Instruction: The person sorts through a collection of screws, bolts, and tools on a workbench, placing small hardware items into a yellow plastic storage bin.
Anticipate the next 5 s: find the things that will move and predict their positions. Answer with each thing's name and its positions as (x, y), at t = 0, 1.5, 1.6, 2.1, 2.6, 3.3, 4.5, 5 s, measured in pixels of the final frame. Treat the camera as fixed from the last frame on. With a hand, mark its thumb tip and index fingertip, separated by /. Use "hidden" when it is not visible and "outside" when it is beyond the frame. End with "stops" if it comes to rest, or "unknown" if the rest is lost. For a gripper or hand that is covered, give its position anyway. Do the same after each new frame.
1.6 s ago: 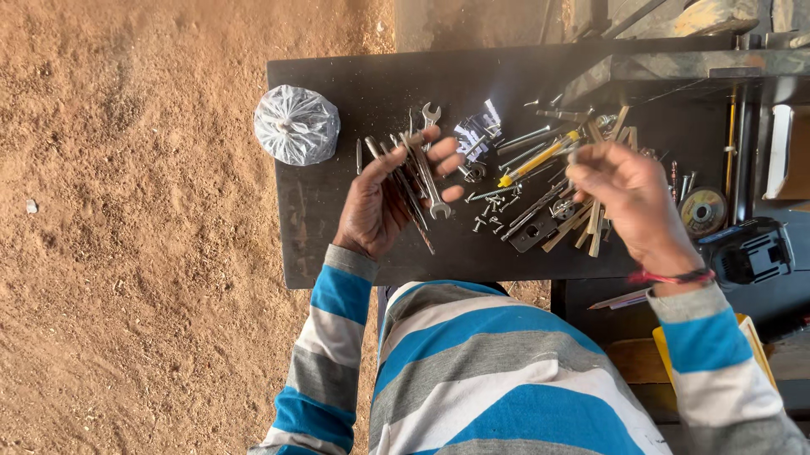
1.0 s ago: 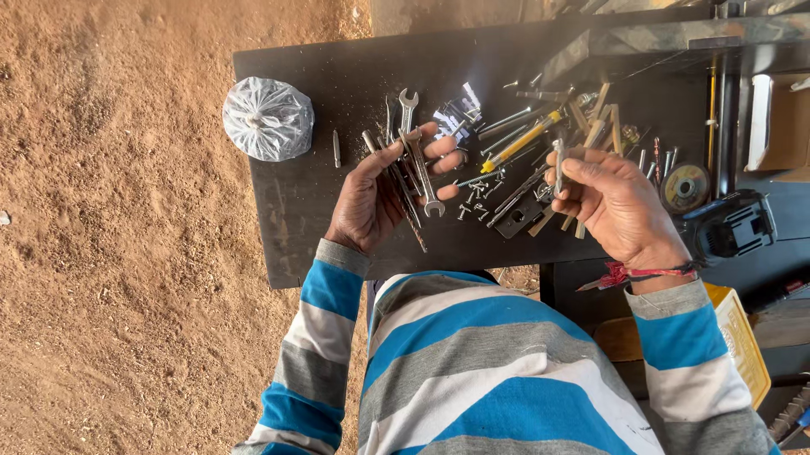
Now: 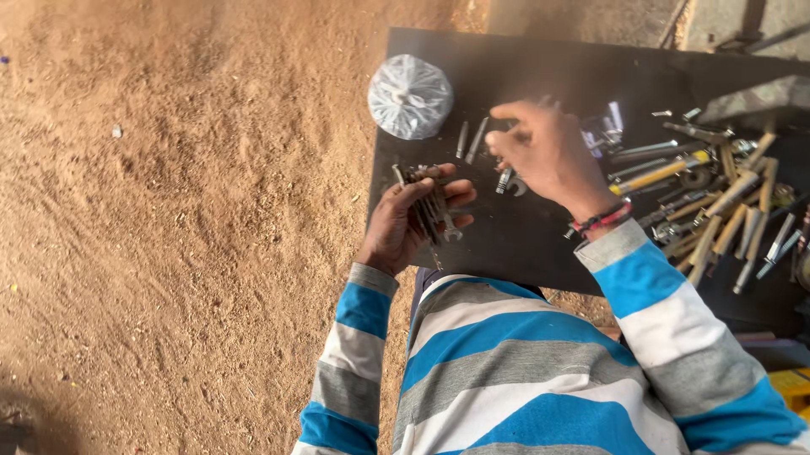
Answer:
bunch of drill bits and a small wrench: (428, 211) (566, 215) (595, 220) (724, 307) (742, 347) (797, 371) (769, 412) (752, 408)
drill bit in yellow packaging: (658, 173) outside (800, 209) (778, 298) (786, 344) (806, 377) (765, 414) (751, 414)
left hand: (427, 180)/(451, 169) (586, 169)/(613, 168) (612, 173)/(643, 178) (764, 256)/(771, 288) (802, 298)/outside outside outside outside
right hand: (499, 141)/(501, 120) outside (800, 214)/(782, 201) (770, 305)/(743, 304) (785, 344)/(770, 345) (787, 379)/outside (778, 439)/(782, 419) (773, 440)/(770, 424)

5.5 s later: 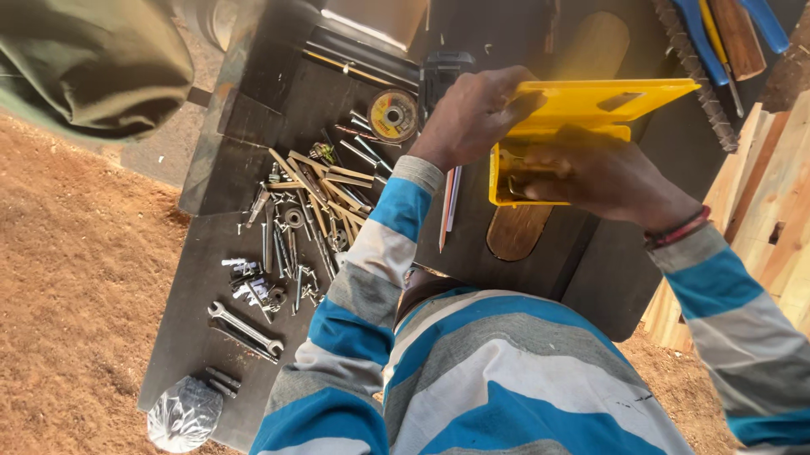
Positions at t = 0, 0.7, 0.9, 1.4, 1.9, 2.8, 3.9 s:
drill bit in yellow packaging: (532, 174) (537, 167) (515, 164) (544, 156) stops
yellow plastic box with hinged lid: (567, 136) (566, 139) (561, 138) (562, 126) (559, 130) (523, 180) (557, 122)
red and black utility knife: (553, 28) (553, 28) (553, 28) (553, 28) (553, 28) (553, 28) (537, 14)
left hand: (539, 98)/(531, 88) (534, 98)/(519, 83) (534, 98)/(519, 84) (525, 86)/(504, 98) (526, 94)/(507, 107) (355, 223)/(348, 209) (490, 145)/(508, 88)
right hand: (536, 185)/(539, 158) (548, 174)/(548, 157) (534, 177)/(527, 159) (594, 185)/(588, 180) (591, 179)/(586, 189) (417, 101)/(410, 94) (546, 14)/(593, 27)

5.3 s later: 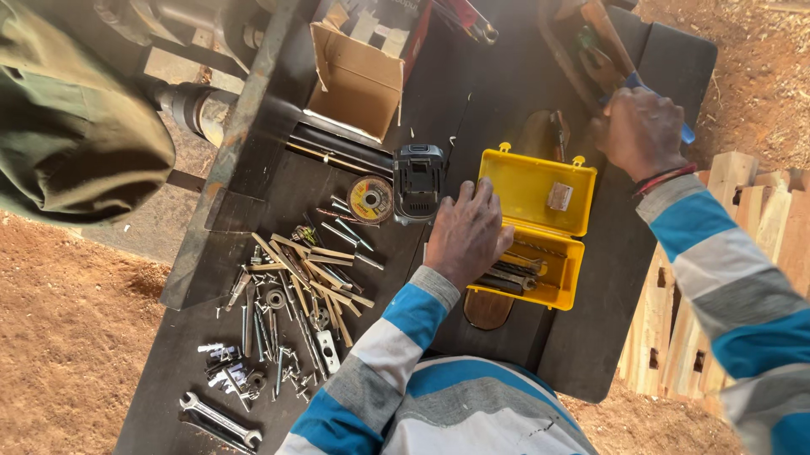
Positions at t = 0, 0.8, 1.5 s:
long rusty auger bit: (580, 86) (541, 88) (481, 137)
left hand: (509, 233)/(488, 208) (487, 237)/(495, 213) (300, 332)/(294, 324)
right hand: (592, 123)/(614, 118) (539, 77)/(557, 91) (392, 241)/(393, 231)

